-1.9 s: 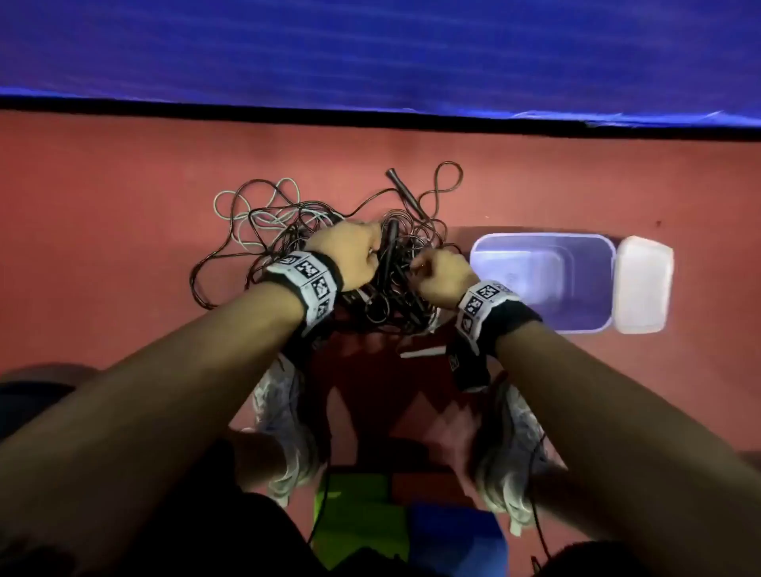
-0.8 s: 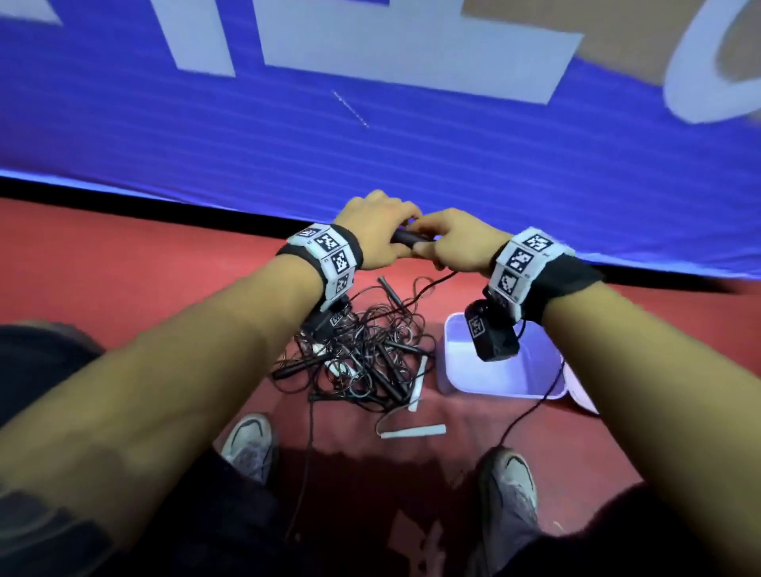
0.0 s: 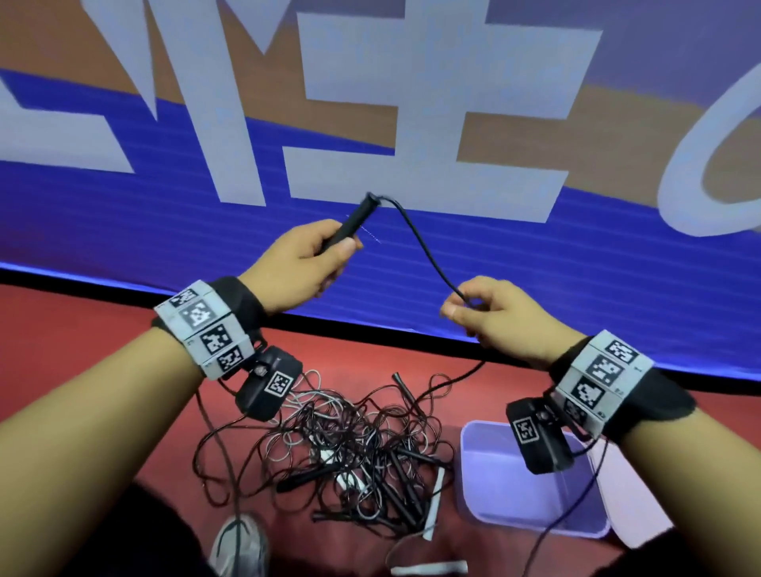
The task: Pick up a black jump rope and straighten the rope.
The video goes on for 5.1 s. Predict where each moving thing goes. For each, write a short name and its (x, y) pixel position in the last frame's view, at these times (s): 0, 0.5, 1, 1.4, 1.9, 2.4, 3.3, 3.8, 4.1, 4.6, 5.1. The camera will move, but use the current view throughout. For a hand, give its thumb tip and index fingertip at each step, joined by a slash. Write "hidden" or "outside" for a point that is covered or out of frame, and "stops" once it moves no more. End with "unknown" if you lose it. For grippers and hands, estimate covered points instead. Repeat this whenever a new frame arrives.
black jump rope: (353, 222) (350, 246) (424, 319) (487, 306) (581, 284) (463, 328) (437, 348) (572, 276) (499, 310) (497, 305) (497, 315)
left hand: (353, 242)/(357, 251) (358, 242)/(369, 255) (414, 310)/(442, 281) (450, 308)/(473, 294) (407, 314)/(408, 330) (379, 356)/(357, 359) (398, 308)/(393, 319) (361, 336)/(342, 355) (392, 308)/(376, 330) (381, 338)/(363, 351) (378, 307)/(370, 324)
right hand: (445, 310)/(448, 317) (425, 287)/(461, 248) (436, 289)/(426, 290) (466, 260)/(443, 247) (549, 270)/(542, 261) (432, 331)/(438, 343) (405, 340)/(407, 347) (560, 232)/(559, 247) (463, 307)/(469, 296) (461, 292)/(468, 295) (474, 327)/(480, 324)

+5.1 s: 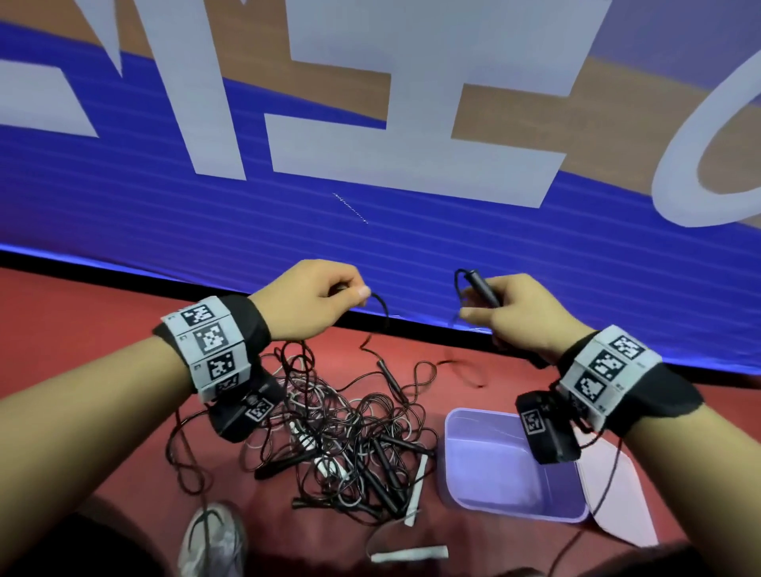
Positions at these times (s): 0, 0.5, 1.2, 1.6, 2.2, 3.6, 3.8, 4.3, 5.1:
black jump rope: (490, 300) (477, 281) (439, 320) (510, 267) (430, 321) (433, 318) (501, 279) (458, 300) (579, 260)
left hand: (365, 289)/(356, 307) (369, 329)/(365, 339) (384, 307)/(390, 326) (335, 344)/(331, 347) (381, 306)/(384, 325) (376, 331)/(356, 343) (338, 321)/(320, 328) (368, 296)/(373, 310) (321, 327)/(322, 344)
right hand: (464, 313)/(471, 310) (442, 269)/(455, 292) (404, 315)/(398, 295) (476, 238)/(479, 246) (397, 313)/(393, 298) (397, 317)/(405, 328) (465, 258)/(467, 269) (419, 301)/(413, 269) (548, 225)/(548, 226)

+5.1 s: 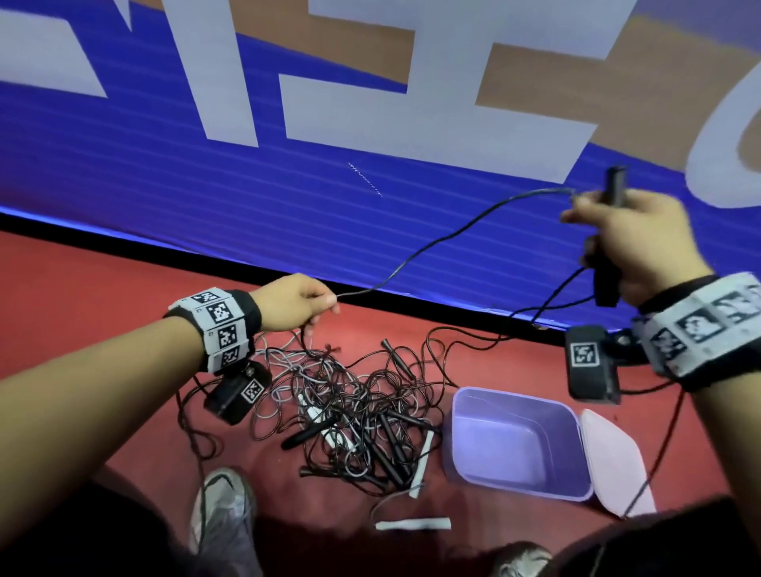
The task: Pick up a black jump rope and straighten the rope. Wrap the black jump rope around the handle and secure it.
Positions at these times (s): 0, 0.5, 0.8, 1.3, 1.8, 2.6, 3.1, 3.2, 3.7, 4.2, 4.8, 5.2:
black jump rope: (609, 236) (457, 289) (481, 263) (691, 210) (478, 288) (549, 228) (553, 258) (510, 266) (408, 292) (416, 285) (414, 281) (423, 258)
left hand: (334, 299)/(334, 316) (418, 264)/(406, 291) (381, 297)/(370, 316) (343, 316)/(328, 335) (393, 272)/(379, 286) (361, 285)/(363, 277) (358, 261)/(368, 278) (366, 268)/(374, 278) (405, 282)/(420, 270) (406, 284)/(415, 290) (398, 296)/(399, 307) (409, 279)/(409, 294)
right hand: (577, 198)/(577, 199) (418, 279)/(412, 285) (439, 266)/(450, 274) (691, 154)/(693, 171) (442, 283)/(435, 264) (520, 186)/(517, 197) (563, 199)/(539, 218) (517, 219)/(498, 233) (427, 269)/(427, 269) (440, 248)/(435, 255) (441, 253)/(433, 261) (432, 272)/(426, 270)

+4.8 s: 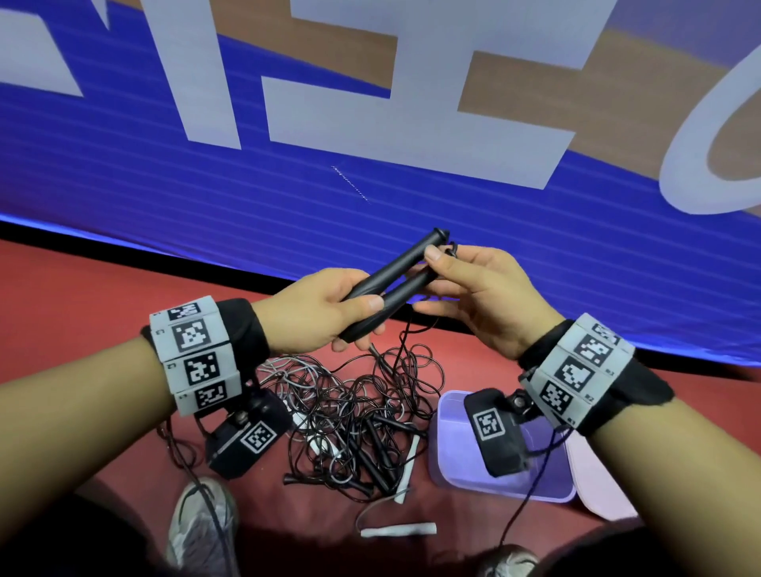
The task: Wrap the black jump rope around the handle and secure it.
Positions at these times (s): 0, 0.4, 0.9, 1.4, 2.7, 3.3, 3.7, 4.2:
black jump rope: (396, 284) (405, 262) (353, 235) (375, 252) (382, 245) (420, 354) (394, 345) (382, 293)
left hand: (380, 300)/(381, 311) (389, 283)/(390, 298) (339, 243)/(349, 257) (365, 262)/(382, 277) (373, 251)/(374, 268) (415, 358)/(394, 349) (393, 343)/(376, 330) (377, 288)/(364, 279)
right hand: (422, 257)/(414, 264) (414, 276)/(408, 274) (411, 250)/(394, 263) (388, 283)/(380, 272) (387, 309)/(390, 338) (415, 344)/(435, 338) (402, 301)/(404, 320) (393, 314)/(397, 308)

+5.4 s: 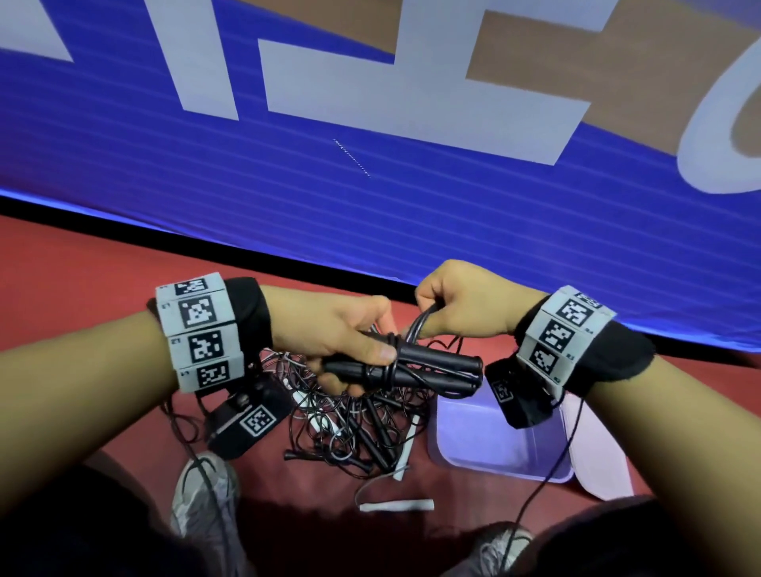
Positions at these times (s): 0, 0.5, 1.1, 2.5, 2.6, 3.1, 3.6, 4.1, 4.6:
black jump rope: (404, 365) (380, 283) (385, 255) (380, 251) (384, 245) (402, 338) (385, 285) (383, 237) (403, 317)
left hand: (400, 355)/(384, 344) (382, 280)/(367, 269) (377, 243)/(353, 242) (365, 233)/(350, 235) (368, 227)/(353, 232) (394, 325)/(379, 315) (370, 280)/(357, 270) (367, 221)/(340, 220) (388, 295)/(377, 291)
right hand: (413, 331)/(443, 319) (398, 290)/(417, 292) (384, 296)/(389, 325) (407, 292)/(402, 279) (400, 298)/(390, 294) (429, 327)/(460, 317) (425, 295)/(414, 290) (417, 297)/(424, 280) (427, 324)/(439, 330)

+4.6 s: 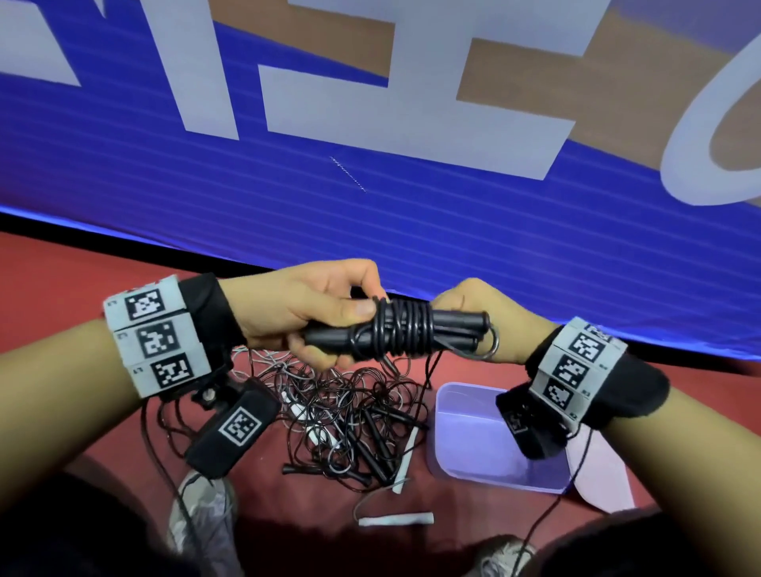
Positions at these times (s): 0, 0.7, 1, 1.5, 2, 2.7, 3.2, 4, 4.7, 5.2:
black jump rope: (398, 328) (382, 323) (377, 266) (384, 265) (395, 339) (376, 228) (403, 339) (381, 243) (405, 314) (391, 336)
left hand: (383, 307)/(373, 304) (368, 324)/(365, 306) (361, 262)/(347, 254) (360, 251)/(346, 249) (378, 330)/(373, 322) (353, 214)/(331, 215) (396, 327)/(381, 315) (361, 240)/(350, 233) (383, 297)/(371, 292) (376, 331)/(376, 319)
right hand: (422, 335)/(434, 341) (412, 323)/(412, 319) (409, 293)/(422, 280) (408, 301)/(398, 329) (446, 321)/(465, 315) (405, 289)/(387, 300) (425, 335)/(437, 341) (411, 267)/(416, 248) (406, 335)/(412, 336) (417, 316)/(417, 315)

